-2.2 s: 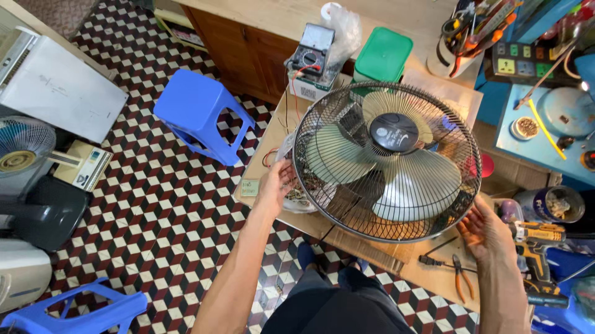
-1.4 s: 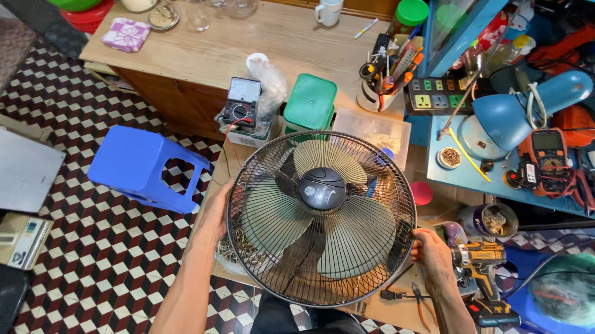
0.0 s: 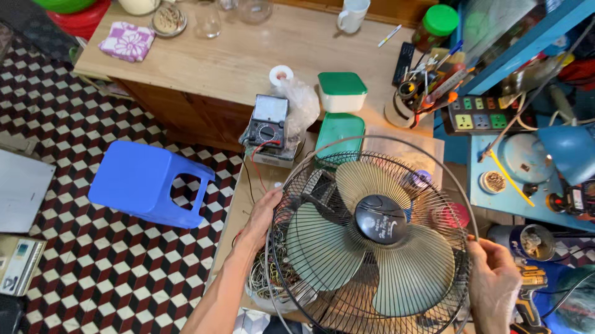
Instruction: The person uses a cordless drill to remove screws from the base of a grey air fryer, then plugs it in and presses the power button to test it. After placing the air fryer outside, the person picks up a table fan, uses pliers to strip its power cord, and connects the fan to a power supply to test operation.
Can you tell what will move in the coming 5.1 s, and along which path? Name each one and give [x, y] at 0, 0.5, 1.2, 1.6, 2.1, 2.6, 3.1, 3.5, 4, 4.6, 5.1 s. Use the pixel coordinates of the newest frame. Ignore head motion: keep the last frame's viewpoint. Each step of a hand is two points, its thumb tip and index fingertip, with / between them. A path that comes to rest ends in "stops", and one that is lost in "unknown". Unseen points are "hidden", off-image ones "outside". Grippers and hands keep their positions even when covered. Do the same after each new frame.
thin grey fan guard ring: [374, 243] [364, 214] [375, 229] [360, 238] [346, 214] [182, 283] outside outside outside outside outside
left hand: [279, 192]/[289, 187] [242, 173]/[251, 168] [249, 218]/[252, 207] [269, 221]/[271, 228] [209, 239]/[217, 233] outside outside outside outside outside outside
right hand: [472, 241]/[473, 239] [472, 227]/[473, 221] [502, 233]/[494, 228] [463, 244]/[462, 239] [450, 242]/[449, 234] [231, 277]/[220, 252] outside outside unknown

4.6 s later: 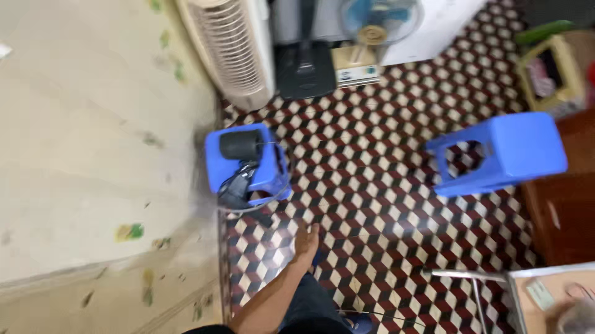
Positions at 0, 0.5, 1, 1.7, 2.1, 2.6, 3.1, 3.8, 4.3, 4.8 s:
left hand: [322, 215]/[304, 211] outside outside outside outside outside outside outside outside outside
right hand: [432, 314]/[434, 312] outside outside outside outside outside outside outside outside outside

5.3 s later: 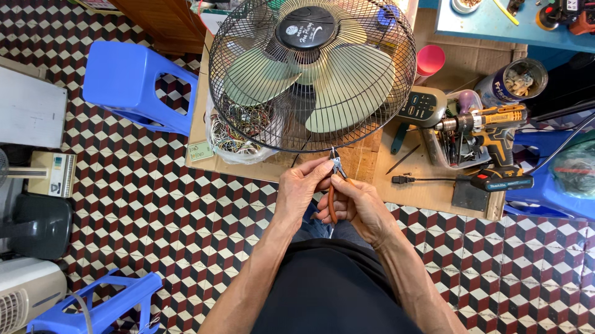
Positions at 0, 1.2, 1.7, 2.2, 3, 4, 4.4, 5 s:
orange-handled cutting pliers: [336, 178] [341, 172] [379, 172] [375, 169] [374, 162] [384, 142] [386, 138] [432, 169]
left hand: [328, 165]/[330, 159] [320, 161]/[327, 159] [337, 152]/[342, 152] [337, 148]/[345, 147] [341, 146]/[352, 144] [344, 136]/[352, 135] [354, 151]/[357, 151] [354, 175]/[355, 175]
right hand: [338, 176]/[322, 187] [345, 170]/[339, 188] [378, 178]/[372, 196] [375, 176]/[370, 193] [375, 169]/[369, 186] [386, 149]/[378, 163] [385, 128]/[378, 144] [429, 171]/[418, 179]

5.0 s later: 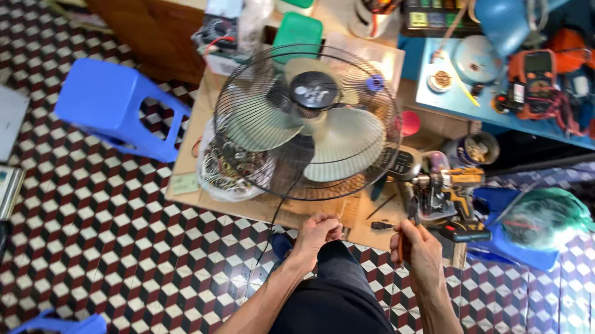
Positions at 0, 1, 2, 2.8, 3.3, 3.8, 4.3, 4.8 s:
table fan with black wire cage: [309, 119] [309, 119] [309, 119] [326, 135] [322, 149] [308, 141] [289, 132] [266, 130]
orange-handled cutting pliers: [410, 223] [413, 164] [373, 180] [413, 218] [439, 218] [399, 217] [225, 183] [220, 190]
left hand: [339, 222]/[340, 221] [392, 184]/[384, 176] [248, 76]/[253, 74] [265, 69]/[269, 80] [234, 122]/[239, 121] [242, 138]/[253, 135] [247, 138]/[255, 137] [243, 146]/[249, 150]
right hand: [407, 224]/[398, 230] [409, 174]/[405, 186] [363, 179]/[356, 179] [419, 212]/[410, 208] [430, 214]/[421, 211] [393, 212]/[374, 209] [224, 173]/[212, 179] [220, 182]/[209, 185]

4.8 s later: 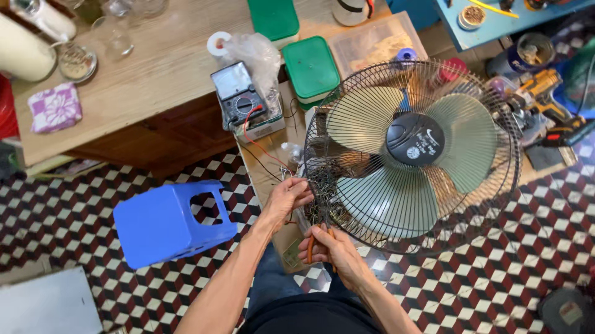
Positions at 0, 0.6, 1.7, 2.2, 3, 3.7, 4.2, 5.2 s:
table fan with black wire cage: [412, 153] [412, 153] [412, 153] [412, 153] [412, 153] [409, 153] [397, 145] [350, 130]
orange-handled cutting pliers: [322, 234] [308, 225] [307, 222] [308, 221] [312, 225] [448, 236] [545, 276] [535, 100]
left hand: [304, 182]/[308, 181] [321, 198]/[323, 203] [322, 206]/[326, 206] [320, 207]/[326, 207] [321, 215]/[326, 215] [306, 176]/[311, 180] [317, 209]/[318, 206] [406, 174]/[407, 171]
right hand: [318, 227]/[308, 235] [312, 218]/[296, 218] [315, 215]/[299, 213] [317, 215]/[300, 212] [321, 220]/[304, 225] [433, 228]/[422, 237] [535, 266]/[512, 272] [513, 113]/[516, 120]

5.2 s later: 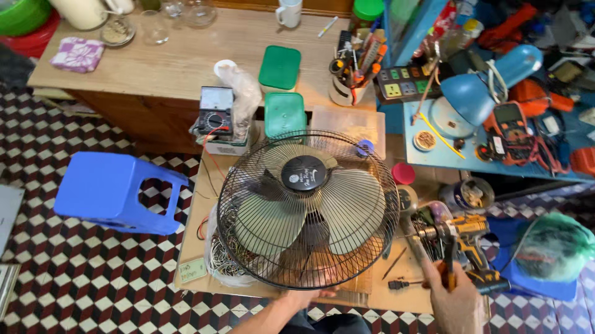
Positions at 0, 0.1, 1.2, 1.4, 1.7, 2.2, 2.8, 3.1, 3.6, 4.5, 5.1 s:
table fan with black wire cage: [309, 204] [307, 205] [288, 246] [288, 252] [283, 256] [281, 276] [298, 272] [300, 278] [291, 285] stops
orange-handled cutting pliers: [449, 262] [434, 197] [368, 199] [366, 208] [402, 173] [417, 195] [434, 160] [438, 163] [426, 272] stops
left hand: [332, 268]/[336, 267] [285, 271]/[290, 270] [205, 311]/[218, 295] [196, 310]/[217, 294] [189, 303]/[212, 290] [190, 315]/[206, 302] [199, 309]/[217, 295] [199, 317]/[218, 300] [196, 325]/[212, 304] stops
right hand: [427, 263]/[431, 270] [415, 194]/[420, 201] [364, 196]/[362, 184] [364, 212]/[360, 198] [386, 168]/[379, 176] [414, 200]/[421, 215] [430, 173]/[439, 176] [433, 175]/[447, 182] [429, 279]/[429, 290] [430, 278]/[448, 296] [429, 276]/[445, 290]

